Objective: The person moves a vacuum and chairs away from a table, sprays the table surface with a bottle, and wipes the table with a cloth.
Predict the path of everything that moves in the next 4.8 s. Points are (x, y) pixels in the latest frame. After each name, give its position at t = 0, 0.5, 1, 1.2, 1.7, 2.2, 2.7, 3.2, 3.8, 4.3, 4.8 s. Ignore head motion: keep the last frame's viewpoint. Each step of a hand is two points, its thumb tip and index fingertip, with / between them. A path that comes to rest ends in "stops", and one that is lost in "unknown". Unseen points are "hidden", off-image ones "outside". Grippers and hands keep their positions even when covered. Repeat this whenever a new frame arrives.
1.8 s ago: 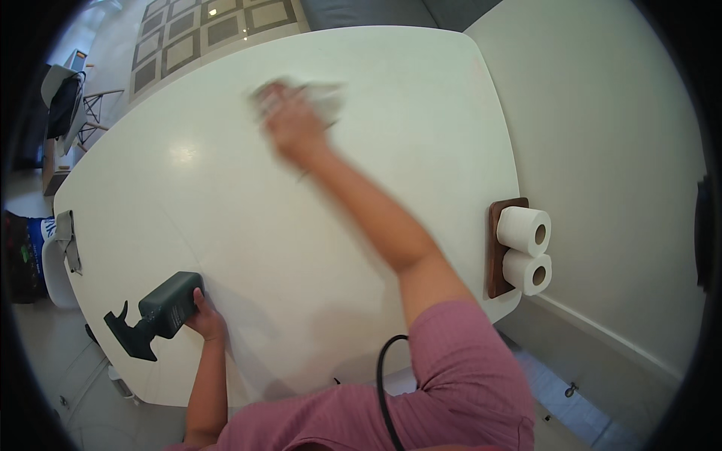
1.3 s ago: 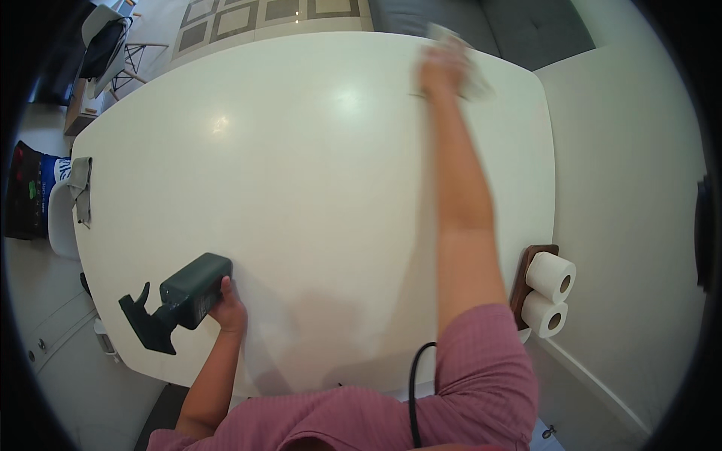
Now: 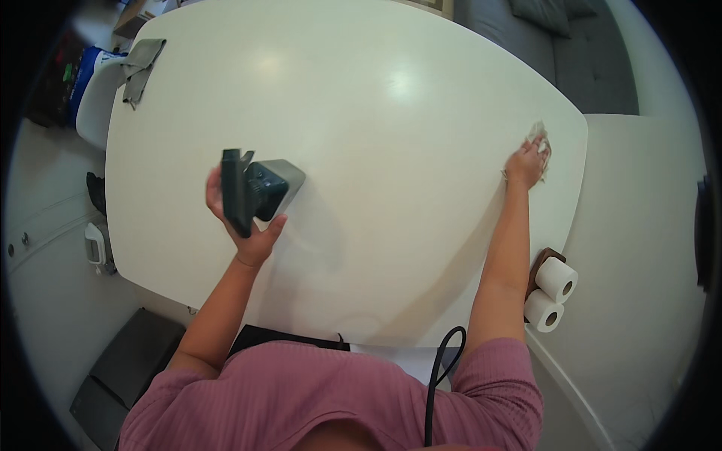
off-white wiping cloth: (539, 144) (536, 157) (536, 159) (531, 155) (307, 119) (290, 110) (481, 92) (425, 67) (533, 102) (484, 56) (237, 71)
dark green spray bottle: (263, 188) (268, 242) (241, 257) (188, 291) (134, 221) (128, 194) (129, 197) (129, 195) (128, 198) (127, 202) (136, 186)
left hand: (286, 212)/(223, 173) (305, 211)/(305, 181) (243, 206)/(245, 198) (177, 244)/(182, 244) (105, 211)/(98, 196) (100, 185)/(97, 177) (101, 189)/(104, 182) (102, 189)/(96, 184) (102, 194)/(100, 188) (100, 200)/(103, 193) (108, 178)/(113, 169)
right hand: (526, 141)/(541, 135) (524, 153)/(540, 150) (523, 153)/(539, 149) (518, 140)/(534, 136) (294, 139)/(295, 109) (258, 139)/(260, 104) (465, 83)/(471, 75) (412, 74)/(413, 60) (525, 96)/(527, 88) (468, 57)/(473, 47) (218, 90)/(216, 69)

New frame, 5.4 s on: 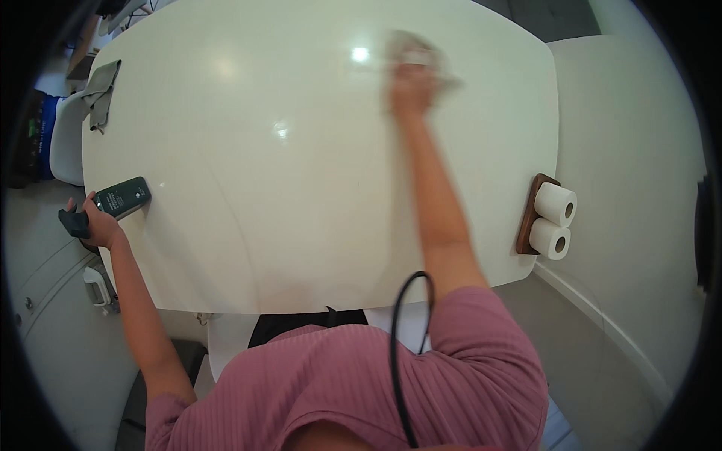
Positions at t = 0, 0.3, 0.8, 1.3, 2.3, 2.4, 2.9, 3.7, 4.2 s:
off-white wiping cloth: (417, 62) (244, 167) (400, 138) (495, 102) (430, 227) (409, 252) (242, 274) (201, 247) (130, 269)
dark green spray bottle: (115, 202) (114, 197) (115, 194) (114, 170) (325, 266) (374, 220) (356, 235) stops
left hand: (90, 198)/(88, 192) (92, 194)/(95, 187) (91, 186)/(84, 189) (88, 157)/(80, 162) (335, 248)/(312, 228) (397, 208)/(395, 192) (382, 246)/(320, 194) (233, 403)/(230, 400) (145, 349)/(136, 342)
right hand: (397, 67)/(406, 55) (237, 195)/(224, 174) (377, 151)/(389, 128) (475, 100)/(485, 86) (409, 231)/(423, 210) (388, 266)/(380, 249) (253, 286)/(231, 277) (180, 243)/(186, 224) (139, 279)/(126, 268)

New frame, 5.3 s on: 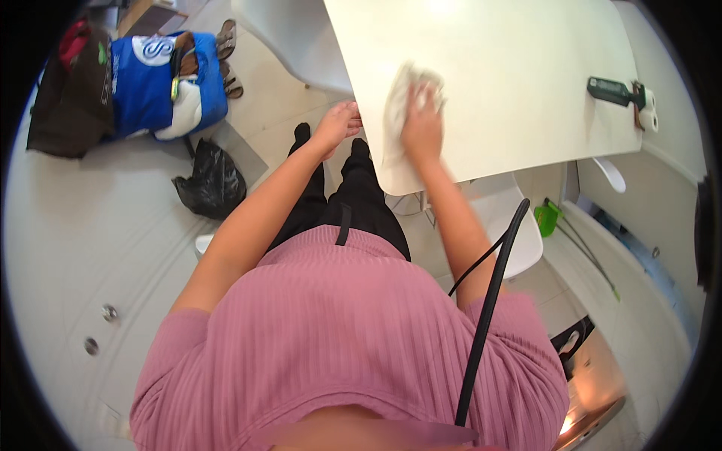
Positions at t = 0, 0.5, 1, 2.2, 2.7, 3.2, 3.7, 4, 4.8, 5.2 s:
off-white wiping cloth: (412, 99) (420, 99) (430, 93) (457, 106) (489, 109) (392, 10) outside outside outside outside
left hand: (359, 106)/(360, 104) (374, 105)/(370, 97) (375, 105)/(373, 94) (360, 96)/(348, 96) outside outside outside outside stops
right hand: (414, 111)/(420, 85) (415, 116)/(426, 91) (431, 111)/(433, 79) (449, 120)/(466, 99) (477, 101)/(510, 104) (378, 16)/outside outside (442, 6)/outside outside outside

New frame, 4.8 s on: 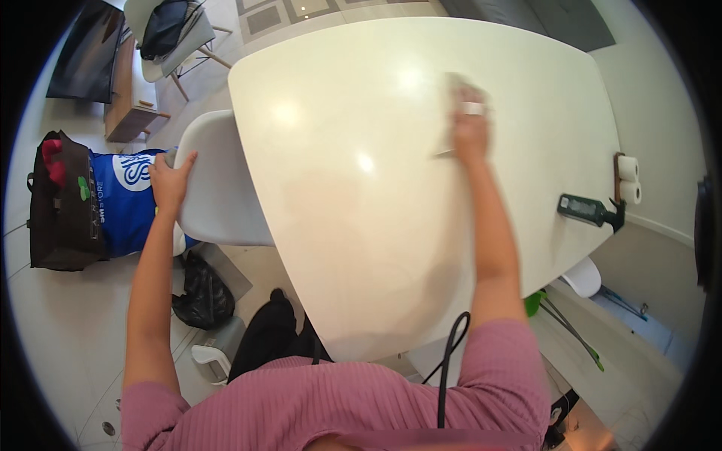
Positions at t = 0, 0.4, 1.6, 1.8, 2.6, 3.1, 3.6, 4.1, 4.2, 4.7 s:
off-white wiping cloth: (466, 106) (280, 85) (297, 43) (221, 82) (246, 156) (501, 132) (290, 203) (427, 267) (348, 226) (372, 332)
gray cloth: (169, 159) (169, 159) (177, 161) (180, 149) (180, 149) (176, 149) hidden hidden hidden hidden
left hand: (194, 154)/(164, 155) (191, 158)/(162, 155) (197, 163)/(166, 161) (202, 148)/(168, 146) (205, 146)/(172, 151) (201, 145)/(169, 150) (202, 139)/(166, 141) (209, 137)/(174, 140) (215, 130)/(179, 133) (222, 123)/(189, 125)
right hand: (455, 113)/(459, 90) (282, 104)/(277, 80) (296, 50)/(312, 25) (243, 91)/(237, 64) (282, 156)/(274, 126) (482, 128)/(502, 115) (296, 184)/(305, 150) (416, 240)/(445, 242) (345, 204)/(377, 193) (364, 298)/(396, 305)

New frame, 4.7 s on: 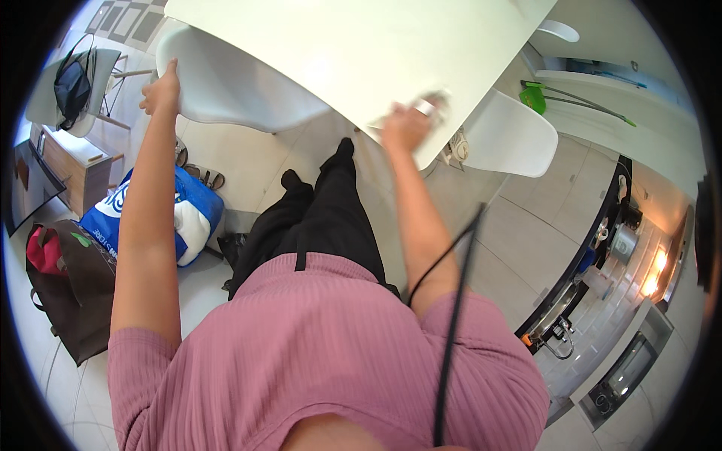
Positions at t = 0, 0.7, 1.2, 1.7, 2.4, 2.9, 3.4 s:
off-white wiping cloth: (422, 113) (370, 104) (467, 96) (464, 54) (430, 168) hidden hidden
gray cloth: hidden hidden (182, 120) (164, 134) (230, 218) (253, 170) hidden
left hand: (175, 62)/(144, 98) (194, 84)/(168, 93) (190, 108)/(180, 120) (167, 123)/(158, 137) (266, 240)/(252, 196) (161, 290)/(169, 301) (109, 433)/(103, 432)
right hand: (393, 102)/(424, 89) (335, 111)/(368, 88) (436, 85)/(465, 83) (410, 58)/(429, 40) (244, 162)/(215, 176) (227, 152)/(225, 151) unknown

